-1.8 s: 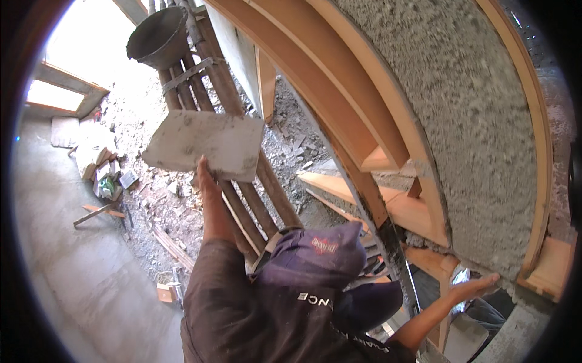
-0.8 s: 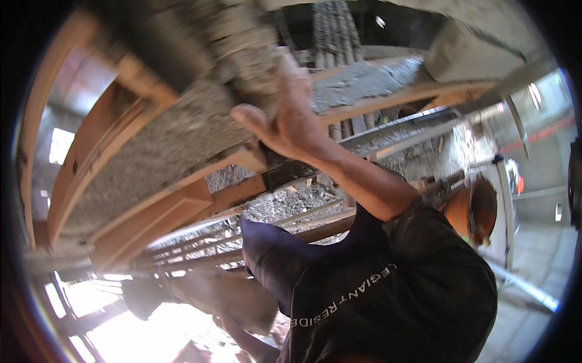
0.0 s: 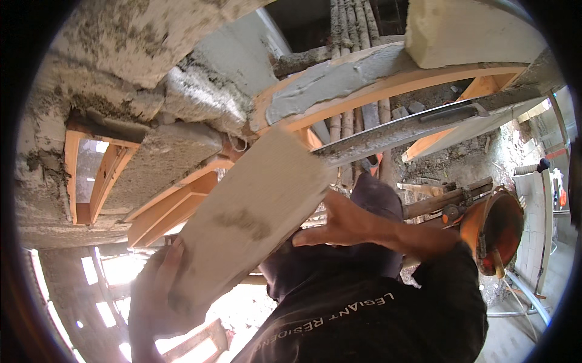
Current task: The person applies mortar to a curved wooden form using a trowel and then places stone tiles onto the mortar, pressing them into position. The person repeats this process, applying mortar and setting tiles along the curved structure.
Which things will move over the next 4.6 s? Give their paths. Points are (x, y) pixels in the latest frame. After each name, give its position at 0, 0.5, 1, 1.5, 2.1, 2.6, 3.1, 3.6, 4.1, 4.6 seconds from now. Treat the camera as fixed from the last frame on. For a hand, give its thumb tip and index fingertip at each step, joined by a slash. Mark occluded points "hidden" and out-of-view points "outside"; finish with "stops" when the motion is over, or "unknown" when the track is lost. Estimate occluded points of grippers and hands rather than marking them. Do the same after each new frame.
pale concrete block: (247, 218) (394, 79) (357, 64) (362, 54) (365, 57) (452, 158) (480, 155) (451, 179) (439, 211) (435, 234)
left hand: (200, 299)/(181, 247) (324, 110)/(369, 18) (275, 102)/(305, 17) (267, 95)/(281, 23) (281, 105)/(288, 29) (434, 193)/(457, 124) (438, 162)/(439, 127) (419, 179)/(420, 181) (410, 172)/(406, 163) (422, 190)/(420, 182)
right hand: (298, 238)/(293, 188) (456, 97)/(463, 84) (407, 78)/(412, 64) (391, 78)/(403, 61) (393, 89)/(412, 62) (450, 183)/(460, 170) (505, 206)/(512, 186) (461, 196)/(491, 191) (440, 219)/(468, 205) (423, 227)/(452, 213)

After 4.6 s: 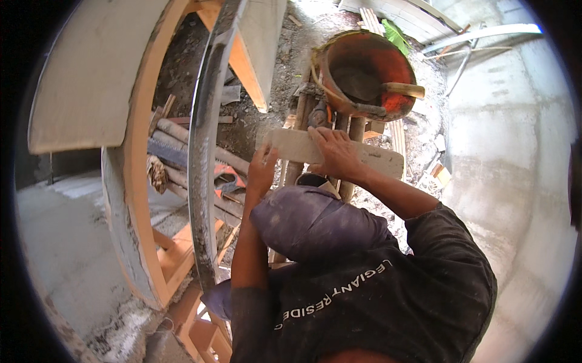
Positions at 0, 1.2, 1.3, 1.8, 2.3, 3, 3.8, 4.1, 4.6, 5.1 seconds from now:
orange mortar bucket: (366, 75) (385, 86) (390, 93) (397, 96) (395, 96) (357, 49) (238, 96) (236, 107) (225, 98) (242, 74)
wooden-handled trowel: (397, 89) (390, 96) (389, 113) (405, 127) (388, 119) (375, 63) (110, 103) (144, 108) (269, 32) (283, 53)
left hand: (273, 150)/(267, 144) (345, 83)/(342, 77) (350, 84)/(347, 82) (368, 82)/(362, 81) (362, 85)/(356, 84) (297, 59)/(311, 68) (206, 134)/(229, 119) (201, 142)/(227, 128) (194, 149)/(217, 130) (186, 146)/(204, 123)
right hand: (312, 168)/(314, 129) (400, 109)/(397, 99) (405, 127)/(402, 116) (418, 135)/(416, 126) (403, 136)/(405, 132) (407, 99)/(408, 89) (165, 91)/(161, 87) (189, 100)/(186, 93) (354, 46)/(348, 40) (314, 76)/(304, 63)

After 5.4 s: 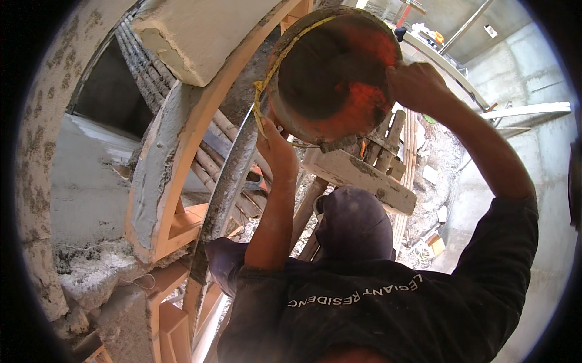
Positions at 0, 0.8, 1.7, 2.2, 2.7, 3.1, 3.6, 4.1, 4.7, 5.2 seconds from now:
orange mortar bucket: (332, 77) (327, 76) (326, 89) (324, 100) (314, 93) (330, 88) (335, 91) (335, 90) (325, 90) (327, 84)
wooden-handled trowel: (382, 73) (330, 83) (219, 41) (239, 66) (330, 80) (355, 73) (363, 83) (351, 139) (285, 80) (180, 149)
left hand: (259, 117)/(273, 107) (255, 121)/(276, 112) (275, 121)/(296, 116) (271, 120)/(293, 118) (264, 125)/(287, 122) (262, 123)/(284, 117) (265, 125)/(283, 113) (265, 129)/(284, 117) (266, 123)/(290, 121) (282, 126)/(286, 117)
right hand: (396, 89)/(397, 84) (365, 121)/(367, 104) (276, 38)/(272, 43) (291, 67)/(285, 67) (384, 108)/(388, 93) (377, 82)/(380, 77) (389, 97)/(392, 96) (327, 124)/(341, 132) (339, 110)/(336, 113) (240, 165)/(222, 142)

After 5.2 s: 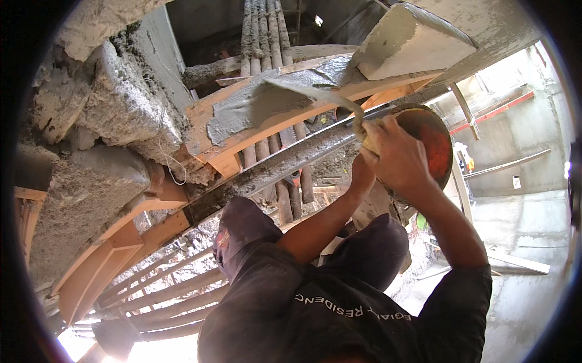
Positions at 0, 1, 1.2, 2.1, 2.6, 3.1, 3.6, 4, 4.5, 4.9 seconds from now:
pale concrete block: (375, 207) (375, 207) (375, 207) (378, 211) (379, 209) (418, 158) (279, 111) (273, 97) (289, 79) (329, 70)
orange mortar bucket: (423, 145) (446, 180) (435, 192) (427, 194) stops
wooden-handled trowel: (327, 98) (458, 207) (443, 205) (438, 220) stops
left hand: (376, 148)/(376, 144) (412, 159)/(410, 171) (411, 176)/(405, 183) (359, 184)/(352, 180) (344, 210)/(341, 209) (392, 179)/(393, 167) (261, 162)/(274, 138) (259, 197)/(238, 171) (262, 133)/(159, 82) (240, 130)/(137, 92)
right hand: (366, 150)/(367, 125) (457, 220)/(458, 217) (444, 213)/(444, 214) (387, 233)/(406, 213) (389, 235)/(406, 213) (474, 216)/(491, 156) (399, 129)/(356, 32) (385, 90)/(324, 11) (372, 80)/(331, 11) (375, 114)/(408, 96)

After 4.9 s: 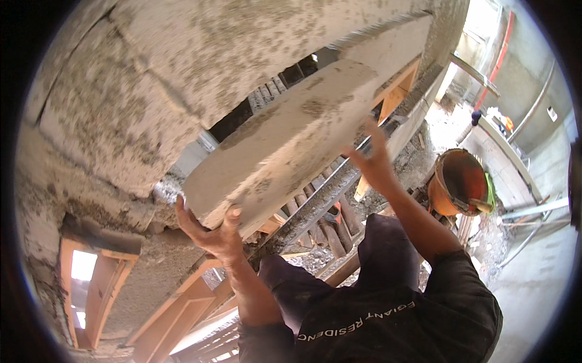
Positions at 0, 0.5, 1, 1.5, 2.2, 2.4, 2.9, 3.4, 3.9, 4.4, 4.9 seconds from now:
pale concrete block: (282, 145) (283, 143) (273, 138) (258, 161) (239, 195) (287, 125) (238, 184) (219, 216) (344, 188) (360, 207) (326, 260)
left hand: (239, 208)/(179, 200) (216, 210)/(181, 212) (200, 201)/(172, 204) (244, 236)/(234, 233) (227, 245)/(232, 231) (227, 240)/(231, 223) (234, 234)/(250, 223) (232, 264)/(231, 243) (310, 222)/(290, 197) (356, 237)/(328, 206) (333, 283)/(305, 264)
right hand: (348, 149)/(371, 117) (323, 141)/(349, 109) (320, 128)/(341, 103) (342, 118)/(357, 93) (233, 206)/(198, 151) (236, 203)/(212, 148) (242, 196)/(204, 134) (281, 193)/(219, 128) (396, 177)/(399, 120) (402, 234)/(398, 236) (343, 218)/(347, 217)

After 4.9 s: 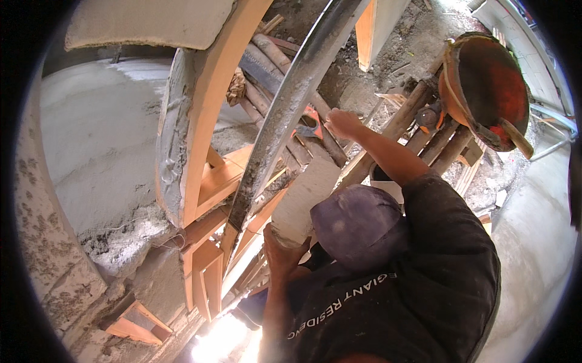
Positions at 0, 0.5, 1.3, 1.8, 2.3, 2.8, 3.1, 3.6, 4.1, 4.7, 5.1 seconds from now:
pale concrete block: (305, 201) (293, 191) (310, 167) (316, 172) (319, 182) (316, 191) (314, 191) (312, 170) (331, 136) (379, 132) (374, 128)
dark-handled hatchet: (330, 23) (330, 23) (330, 23) (330, 23) (330, 23) (330, 23) (341, 33) (403, 36) (359, 139) (420, 114) (422, 108)
left hand: (310, 237)/(274, 220) (301, 230)/(264, 214) (312, 207)/(278, 183) (322, 213)/(283, 192) (320, 220)/(287, 204) (321, 219)/(288, 201) (318, 217)/(288, 201) (317, 198)/(286, 176) (335, 161)/(304, 135) (376, 157)/(354, 130) (373, 152)/(349, 126)
right hand: (327, 126)/(333, 122) (331, 146)/(333, 139) (468, 139)/(464, 138) (346, 3)/outside outside outside outside (408, 11)/(415, 6) (395, 156)/(399, 133) (431, 146)/(437, 140) (430, 139)/(437, 136)

